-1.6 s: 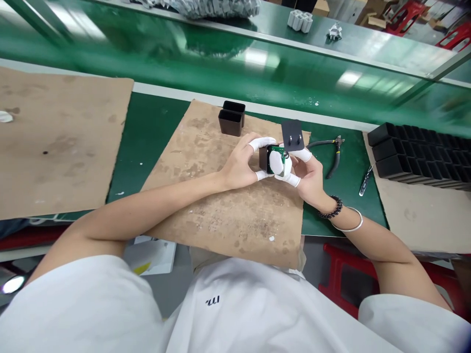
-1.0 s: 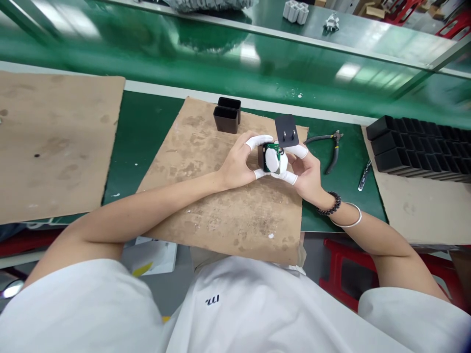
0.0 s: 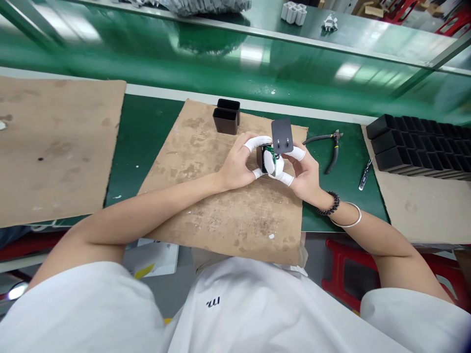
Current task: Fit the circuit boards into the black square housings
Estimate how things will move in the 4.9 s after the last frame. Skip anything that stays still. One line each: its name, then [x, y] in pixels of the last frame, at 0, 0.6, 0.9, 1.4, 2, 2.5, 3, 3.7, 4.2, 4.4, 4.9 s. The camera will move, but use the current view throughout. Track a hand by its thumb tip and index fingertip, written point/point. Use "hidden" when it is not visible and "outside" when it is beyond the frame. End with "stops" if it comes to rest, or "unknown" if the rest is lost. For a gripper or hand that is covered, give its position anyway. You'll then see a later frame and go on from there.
black square housing: [261, 158] [266, 159] [269, 175] [262, 169] [266, 161] [277, 148] [266, 159] [261, 163] [261, 162] [260, 160] [269, 153]
circuit board with white pads and plug cap: [272, 161] [267, 150] [269, 162] [273, 168] [272, 152] [279, 138] [270, 153] [263, 157] [263, 155] [262, 155] [273, 144]
left hand: [266, 165]/[272, 142] [274, 174]/[268, 144] [268, 192]/[275, 169] [269, 185]/[273, 161] [271, 173]/[267, 154] [264, 155]/[259, 118] [265, 158]/[269, 133] [260, 163]/[268, 151] [267, 166]/[268, 154] [266, 167]/[266, 154] [248, 138]/[252, 121]
right hand: [269, 179]/[271, 148] [271, 167]/[278, 135] [286, 160]/[282, 149] [285, 167]/[291, 158] [269, 160]/[274, 155] [278, 155]/[283, 145] [269, 165]/[269, 155] [267, 169]/[265, 157] [270, 169]/[260, 165] [266, 166]/[259, 159] [271, 161]/[269, 152]

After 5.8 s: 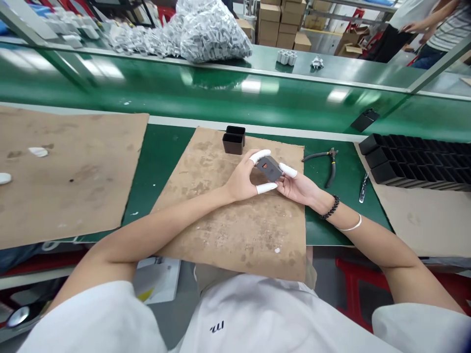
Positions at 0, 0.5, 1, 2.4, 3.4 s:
black square housing: [269, 169] [269, 170] [264, 169] [250, 102] [250, 102]
circuit board with white pads and plug cap: [276, 162] [277, 165] [278, 168] [244, 93] [244, 93]
left hand: [277, 185]/[272, 152] [271, 182]/[267, 158] [256, 169]/[269, 165] [277, 205]/[287, 200] [228, 194]/[244, 178]
right hand: [277, 164]/[271, 170] [276, 162]/[266, 174] [282, 176]/[277, 161] [266, 162]/[261, 157] [267, 157]/[260, 155]

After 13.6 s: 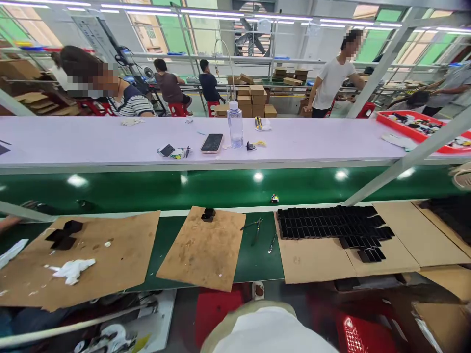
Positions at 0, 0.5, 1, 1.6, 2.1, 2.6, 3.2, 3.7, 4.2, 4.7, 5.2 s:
black square housing: [208, 217] [208, 217] [208, 217] [207, 221] [207, 228] [204, 237] [225, 237] [229, 239] [222, 250] [226, 255] [231, 256]
circuit board with white pads and plug cap: [274, 198] [274, 198] [262, 200] [253, 200] [246, 194] [245, 209] [242, 215] [247, 216] [233, 248] [237, 255] [244, 258]

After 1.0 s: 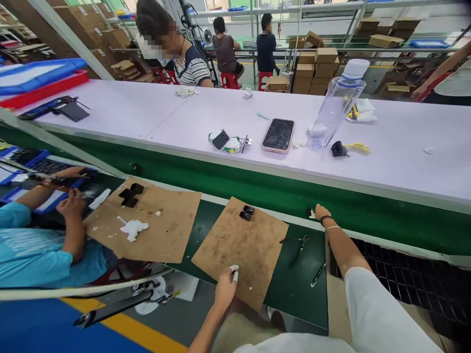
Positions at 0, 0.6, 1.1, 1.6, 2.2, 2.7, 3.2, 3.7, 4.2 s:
black square housing: [245, 216] [244, 221] [253, 257] [262, 323] [289, 316] outside outside outside outside
circuit board with white pads and plug cap: [312, 213] [300, 209] [300, 209] [330, 276] [334, 299] outside hidden hidden hidden
left hand: [235, 273]/[239, 268] [251, 223]/[243, 215] [257, 269]/[243, 248] outside/[235, 283] outside/[287, 297] outside/[306, 336] outside outside unknown
right hand: [311, 213]/[314, 210] [299, 213]/[301, 209] [298, 207]/[295, 207] [334, 284]/[314, 263] [348, 307]/[324, 284] outside/[356, 340] outside unknown

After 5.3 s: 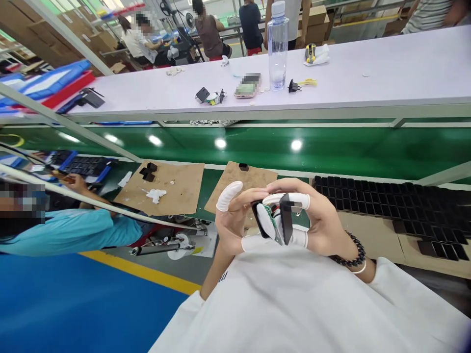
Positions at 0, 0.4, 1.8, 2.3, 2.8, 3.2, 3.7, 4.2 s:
black square housing: [261, 218] [262, 213] [260, 206] [261, 207] [264, 205] [264, 206] [264, 203] [265, 194]
circuit board with white pads and plug cap: [272, 221] [273, 215] [281, 205] [275, 209] [277, 207] [277, 208] [281, 204] [271, 187]
left hand: [267, 243]/[237, 180] [269, 240]/[240, 181] [284, 233]/[238, 170] [270, 237]/[233, 174] [277, 236]/[240, 179] [276, 231]/[239, 175] [279, 236]/[238, 171] [270, 206]/[250, 167]
right hand: [275, 234]/[264, 205] [278, 225]/[269, 200] [286, 226]/[276, 190] [277, 225]/[271, 195] [277, 228]/[272, 194] [277, 226]/[271, 194] [284, 221]/[277, 191] [270, 204]/[270, 178]

